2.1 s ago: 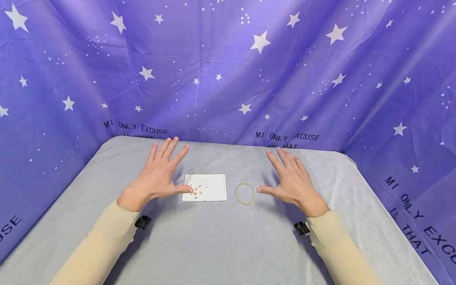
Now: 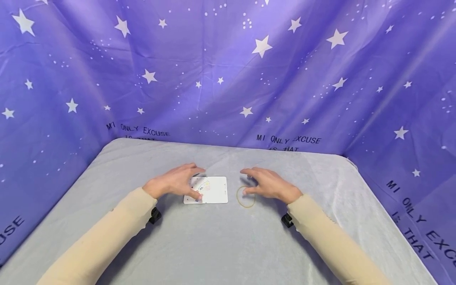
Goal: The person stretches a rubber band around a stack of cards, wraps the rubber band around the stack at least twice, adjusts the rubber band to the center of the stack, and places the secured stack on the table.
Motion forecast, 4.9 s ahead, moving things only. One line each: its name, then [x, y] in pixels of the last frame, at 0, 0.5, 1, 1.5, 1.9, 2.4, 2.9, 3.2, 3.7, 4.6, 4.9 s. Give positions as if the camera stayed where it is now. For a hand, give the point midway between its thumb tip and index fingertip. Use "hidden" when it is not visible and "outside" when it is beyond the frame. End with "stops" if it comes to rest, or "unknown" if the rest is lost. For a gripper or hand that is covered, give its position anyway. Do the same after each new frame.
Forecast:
yellow rubber band: [246, 197] [246, 197] [246, 197] [245, 197] [245, 197] [245, 198] [245, 197] [246, 198] [245, 197] [243, 185] [245, 179]
left hand: [206, 185] [206, 186] [204, 189] [204, 189] [204, 189] [204, 188] [202, 185] [200, 181] stops
right hand: [245, 183] [246, 188] [246, 191] [247, 192] [248, 193] [249, 192] [248, 190] [249, 190] [248, 189] [250, 183] [250, 181]

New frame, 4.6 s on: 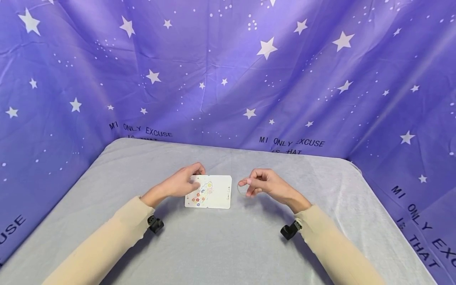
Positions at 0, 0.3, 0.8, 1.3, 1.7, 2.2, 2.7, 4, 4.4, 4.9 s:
stack of white illustrated cards: [209, 192] [209, 192] [209, 192] [213, 190] [215, 190] [214, 190] [216, 190] [221, 184] [220, 183] [220, 179]
yellow rubber band: [246, 188] [248, 182] [248, 183] [246, 185] [245, 185] [244, 185] [241, 186] [231, 184] [231, 183] [231, 180]
right hand: [253, 186] [253, 183] [246, 181] [238, 183] [237, 182] [236, 183] [234, 186] stops

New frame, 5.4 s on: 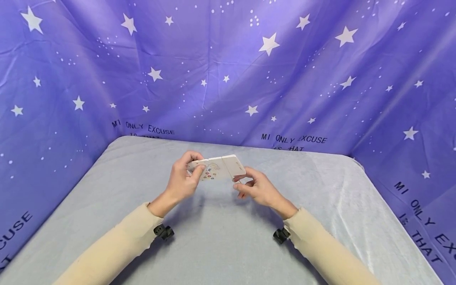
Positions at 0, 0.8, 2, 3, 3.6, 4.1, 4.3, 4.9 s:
stack of white illustrated cards: [217, 168] [212, 158] [224, 184] [228, 182] [229, 178] stops
yellow rubber band: [229, 170] [226, 169] [229, 185] [237, 185] [237, 181] [240, 181] stops
left hand: [205, 165] [198, 156] [206, 181] [216, 182] [219, 180] [222, 179] [221, 178] [221, 175]
right hand: [237, 181] [248, 183] [255, 177] [244, 179] [239, 177] [237, 174] [238, 173] [242, 174]

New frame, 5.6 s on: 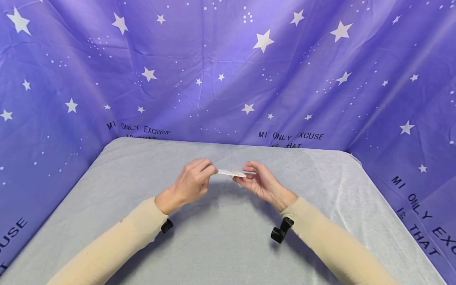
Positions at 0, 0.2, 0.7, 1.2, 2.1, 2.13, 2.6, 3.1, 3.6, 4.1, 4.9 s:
stack of white illustrated cards: [225, 172] [224, 169] [222, 167] [223, 164] [227, 162] [227, 162] [229, 161] [232, 164] [234, 166] [233, 173] [234, 178]
yellow rubber band: [237, 173] [236, 171] [232, 167] [235, 164] [240, 158] [240, 157] [240, 155] [241, 156] [240, 157] [235, 164] [234, 169]
left hand: [213, 173] [212, 170] [210, 168] [212, 165] [218, 163] [218, 163] [218, 162] [219, 165] [221, 167] [221, 162] [220, 168]
right hand: [248, 167] [251, 165] [251, 168] [253, 168] [254, 162] [254, 162] [255, 161] [257, 160] [259, 159] [254, 163] [251, 167]

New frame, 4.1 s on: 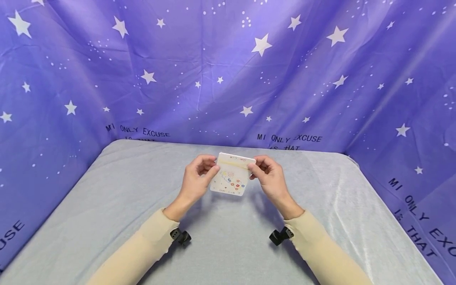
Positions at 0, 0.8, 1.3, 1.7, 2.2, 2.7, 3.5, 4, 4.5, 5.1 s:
yellow rubber band: [234, 165] [232, 171] [231, 173] stops
left hand: [220, 163] [219, 169] [221, 171] [221, 172] [220, 175] stops
right hand: [253, 164] [250, 168] [248, 170] [249, 169] [249, 171] [249, 174] stops

